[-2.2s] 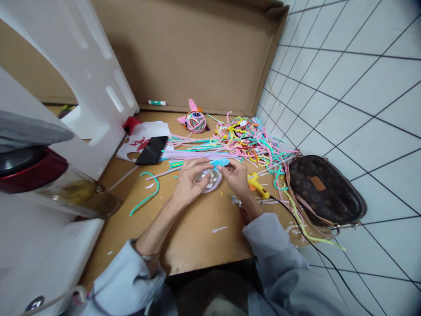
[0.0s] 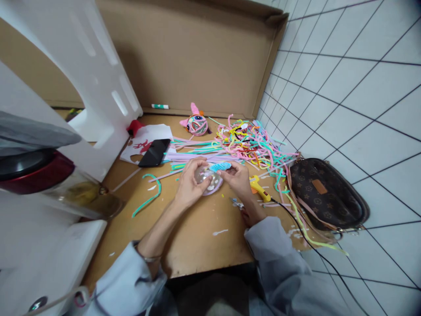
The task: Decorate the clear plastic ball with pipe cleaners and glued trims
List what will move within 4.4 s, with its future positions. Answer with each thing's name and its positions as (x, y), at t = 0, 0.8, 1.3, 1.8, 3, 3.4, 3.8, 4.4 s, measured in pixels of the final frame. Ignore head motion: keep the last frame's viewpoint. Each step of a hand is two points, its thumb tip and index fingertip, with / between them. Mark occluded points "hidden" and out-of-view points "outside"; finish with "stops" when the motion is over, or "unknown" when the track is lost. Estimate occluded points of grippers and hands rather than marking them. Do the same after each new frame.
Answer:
clear plastic ball with pink trim: (211, 180) (211, 180) (211, 180) (211, 180) (208, 176) (208, 171) stops
blue pipe-cleaner ear piece: (222, 166) (221, 167) (222, 166) (221, 166) (221, 162) (222, 157) stops
left hand: (211, 176)/(207, 166) (212, 177)/(211, 168) (212, 177)/(211, 169) (211, 175)/(209, 167) (211, 172)/(200, 161) (207, 171)/(200, 158) stops

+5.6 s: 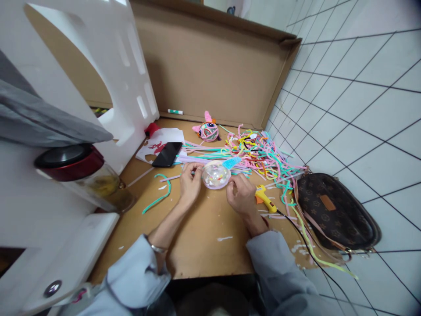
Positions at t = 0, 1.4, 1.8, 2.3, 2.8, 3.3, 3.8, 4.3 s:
long blue pipe cleaner: hidden hidden (201, 153) (196, 128) (183, 175) (199, 175) (206, 178) (204, 175)
left hand: (200, 167)/(203, 169) (207, 154)/(208, 154) (207, 150)/(207, 151) (194, 132)/(198, 132) (198, 168)/(201, 169) (200, 178)/(204, 178) (205, 179)/(209, 177) (204, 178)/(207, 175)
right hand: (232, 183)/(228, 184) (214, 203)/(209, 204) (213, 203)/(209, 204) (220, 198)/(214, 197) (240, 178)/(239, 164) (224, 176)/(221, 168) (226, 183)/(222, 179) (226, 180)/(222, 177)

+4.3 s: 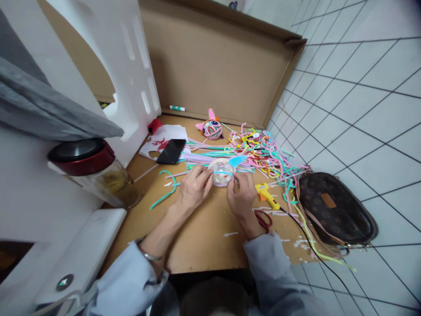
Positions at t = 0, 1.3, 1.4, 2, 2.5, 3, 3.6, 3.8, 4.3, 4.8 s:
long blue pipe cleaner: (212, 172) (214, 180) (214, 180) (215, 179) (215, 179) (216, 179) (223, 180) stops
curved green pipe cleaner: (171, 192) (207, 221) (208, 221) (208, 221) (215, 221) (211, 212) stops
left hand: (212, 175)/(215, 172) (210, 171)/(209, 175) (211, 172)/(209, 176) (213, 171)/(210, 175) (213, 171)/(210, 175) (215, 175)/(211, 172) (222, 176)/(220, 178) (223, 177)/(220, 179) stops
right hand: (234, 178)/(229, 175) (226, 172)/(229, 173) (225, 172)/(229, 173) (226, 172)/(230, 173) (214, 179)/(215, 181) (216, 180)/(217, 179) (223, 177)/(224, 177) (222, 178)/(223, 179) (221, 178)/(224, 184) (222, 178)/(224, 186)

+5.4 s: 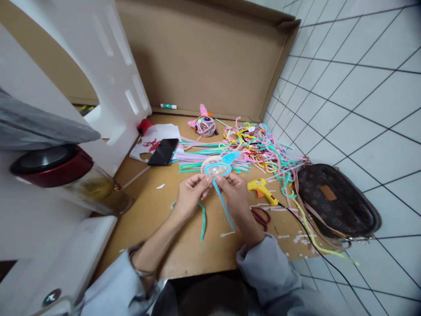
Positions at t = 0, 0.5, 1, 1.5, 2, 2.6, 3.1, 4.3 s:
long blue pipe cleaner: (213, 180) (214, 180) (216, 185) (214, 182) (214, 181) (212, 180) (208, 185) (203, 184)
left hand: (214, 177)/(210, 186) (216, 178)/(209, 188) (219, 183)/(210, 193) (216, 179)/(209, 189) (213, 178)/(208, 186) (212, 176)/(209, 182) (207, 174)/(204, 180) (202, 169)/(200, 176)
right hand: (216, 175)/(218, 184) (222, 171)/(221, 178) (233, 170)/(232, 175) (227, 170)/(224, 173) (213, 177)/(217, 183) (211, 179)/(216, 184) (207, 188)/(210, 193) (206, 183)/(208, 190)

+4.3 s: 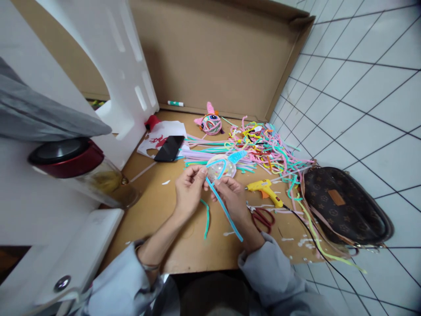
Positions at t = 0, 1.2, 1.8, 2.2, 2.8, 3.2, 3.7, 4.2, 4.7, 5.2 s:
right hand: (213, 181)/(214, 189) (230, 173)/(228, 179) (226, 178)/(222, 179) (225, 176)/(223, 178) (226, 177)/(225, 180) (225, 179)/(224, 184) (226, 180)/(225, 185) (224, 178)/(223, 183) (208, 183)/(211, 183) (212, 185)/(213, 187)

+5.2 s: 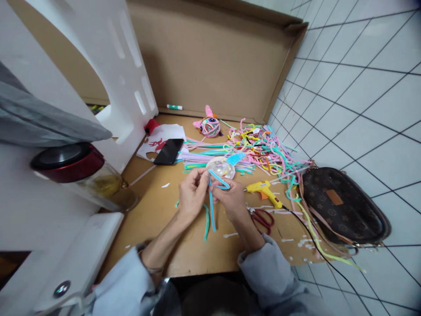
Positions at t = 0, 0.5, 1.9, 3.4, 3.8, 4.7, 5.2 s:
long blue pipe cleaner: (212, 183) (219, 181) (213, 187) (222, 180) stops
left hand: (208, 172)/(210, 176) (218, 180)/(215, 186) (211, 174)/(210, 181) (222, 181)/(216, 187) stops
right hand: (211, 187)/(212, 189) (219, 185)/(222, 192) (209, 188)/(216, 194) (220, 180)/(224, 188) (219, 181)/(224, 188) (216, 185)/(221, 192) (217, 183)/(222, 191)

